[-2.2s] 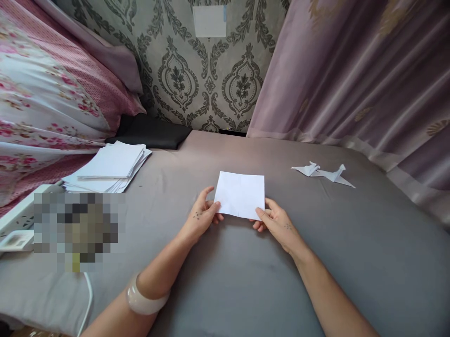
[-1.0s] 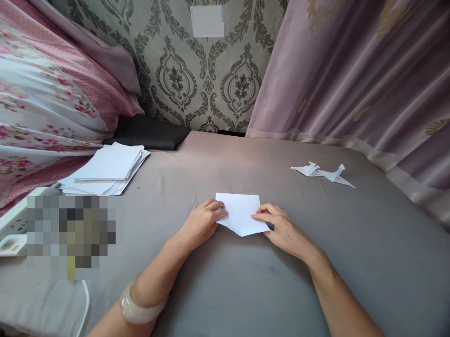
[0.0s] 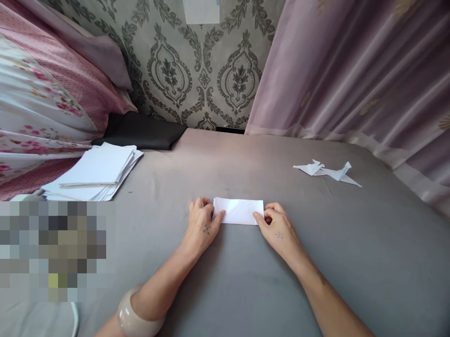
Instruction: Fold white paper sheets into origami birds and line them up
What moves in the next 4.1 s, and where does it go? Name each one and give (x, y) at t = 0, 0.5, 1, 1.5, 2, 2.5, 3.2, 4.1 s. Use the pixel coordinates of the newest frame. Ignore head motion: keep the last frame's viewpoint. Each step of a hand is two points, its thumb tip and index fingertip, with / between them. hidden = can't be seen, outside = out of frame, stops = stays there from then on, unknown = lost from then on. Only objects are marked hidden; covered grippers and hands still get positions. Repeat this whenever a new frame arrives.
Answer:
white paper sheet: (238, 212) (248, 204) (245, 212) (240, 210) stops
left hand: (222, 211)/(215, 221) (225, 204)/(225, 210) (228, 209)/(227, 204) (221, 218)/(226, 218) (222, 206)/(215, 214) (220, 205)/(215, 216) (220, 205)/(215, 208) (213, 214)/(222, 208)
right hand: (255, 212)/(263, 226) (270, 210)/(268, 216) (265, 215)/(261, 212) (261, 224)/(255, 224) (260, 212)/(265, 225) (263, 213)/(266, 223) (264, 213)/(262, 213) (233, 239)/(225, 218)

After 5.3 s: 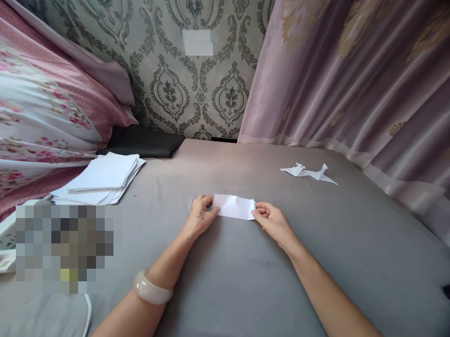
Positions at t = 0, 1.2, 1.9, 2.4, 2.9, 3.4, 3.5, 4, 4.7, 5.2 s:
white paper sheet: (234, 207) (240, 224) (238, 210) (237, 210) (238, 210) (237, 210) (237, 210) (235, 210) stops
left hand: (218, 208)/(217, 206) (221, 225)/(234, 229) (225, 208)/(219, 219) (222, 208)/(217, 218) (222, 207)/(218, 218) (221, 208)/(221, 207) (222, 212)/(228, 212) (220, 218)/(225, 213) (210, 220)/(225, 218) (221, 214)/(219, 209)
right hand: (255, 211)/(253, 206) (270, 229)/(246, 223) (255, 212)/(255, 222) (257, 213)/(260, 222) (257, 213)/(259, 222) (257, 214)/(251, 210) (256, 218)/(243, 218) (232, 220)/(242, 214) (253, 223)/(249, 215) (255, 218)/(254, 209)

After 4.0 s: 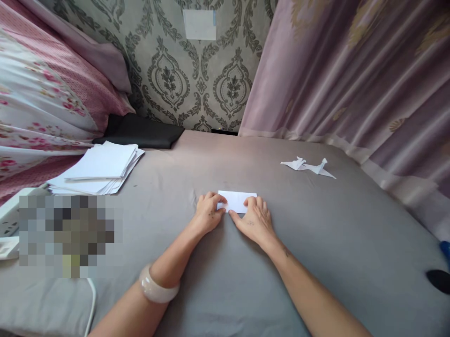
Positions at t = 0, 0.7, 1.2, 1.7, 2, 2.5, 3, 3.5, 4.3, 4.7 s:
white paper sheet: (236, 201) (237, 202) (236, 205) (240, 201) (236, 193) stops
left hand: (222, 209)/(226, 204) (211, 210)/(226, 209) (223, 205)/(221, 200) (233, 211)/(235, 206) (228, 212)/(235, 214) (236, 217)/(242, 219) (246, 211)/(244, 219) (245, 211)/(246, 215) (243, 208)/(246, 213) (244, 207)/(246, 213)
right hand: (234, 210)/(244, 205) (254, 214)/(250, 207) (256, 209)/(255, 200) (258, 210)/(260, 189) (264, 210)/(251, 207) (262, 218)/(252, 215) (266, 216)/(257, 215) (264, 212)/(260, 216) (266, 211)/(263, 212) (268, 214)/(257, 211)

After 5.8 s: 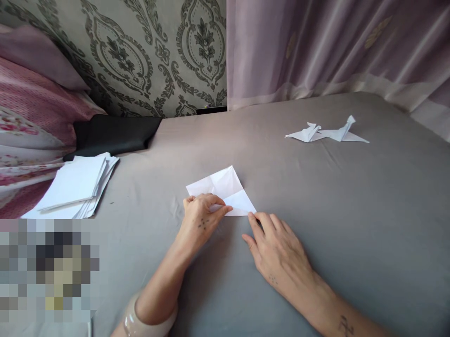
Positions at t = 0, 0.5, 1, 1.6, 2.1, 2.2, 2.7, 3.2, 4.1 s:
left hand: (230, 206)/(226, 210) (229, 205)/(224, 210) (228, 205)/(224, 209) (228, 205)/(225, 210) (223, 212)/(218, 216) (222, 215)/(219, 218) (214, 215)/(218, 222) (215, 206)/(207, 218) (214, 202)/(210, 215)
right hand: (247, 234)/(248, 215) (244, 236)/(246, 213) (244, 235)/(244, 213) (240, 237)/(242, 213) (238, 237)/(239, 213) (239, 238)/(239, 213) (239, 238)/(242, 214) (237, 238)/(246, 213) (234, 236)/(237, 210)

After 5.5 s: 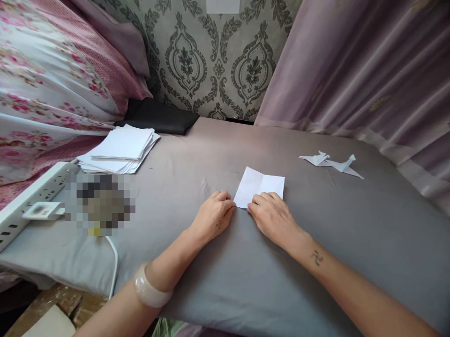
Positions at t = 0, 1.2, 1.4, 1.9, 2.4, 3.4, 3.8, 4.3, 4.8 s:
white paper sheet: (259, 189) (254, 184) (254, 185) (253, 185) (255, 185) (253, 186) stops
left hand: (232, 206)/(237, 209) (231, 203)/(231, 206) (224, 195)/(226, 195) (235, 201)/(233, 207) (242, 206)/(243, 212) (242, 207)/(252, 207) (242, 208)/(255, 206) (237, 206)/(256, 204) (237, 201)/(240, 203)
right hand: (254, 208)/(254, 215) (249, 200)/(251, 202) (249, 201)/(250, 202) (248, 200)/(250, 203) (249, 198)/(256, 202) (256, 193)/(253, 198) (261, 188)/(252, 186) (264, 206)/(258, 199) (260, 209)/(253, 202)

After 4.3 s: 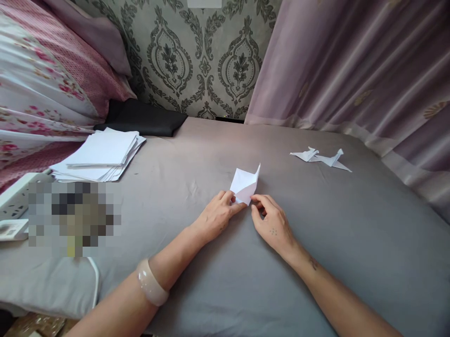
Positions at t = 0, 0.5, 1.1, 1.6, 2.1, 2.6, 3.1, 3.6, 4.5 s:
left hand: (229, 207)/(248, 204) (229, 203)/(232, 205) (227, 204)/(227, 206) (218, 211)/(225, 209) (224, 204)/(223, 210) (224, 204)/(223, 209) (213, 195)/(213, 200) (212, 197)/(212, 202) (237, 227)/(258, 221)
right hand: (256, 206)/(250, 199) (253, 210)/(245, 203) (251, 211)/(244, 207) (249, 216)/(242, 207) (245, 220)/(241, 208) (231, 221)/(235, 209) (218, 226)/(225, 204) (231, 223)/(239, 206) (268, 202)/(267, 196)

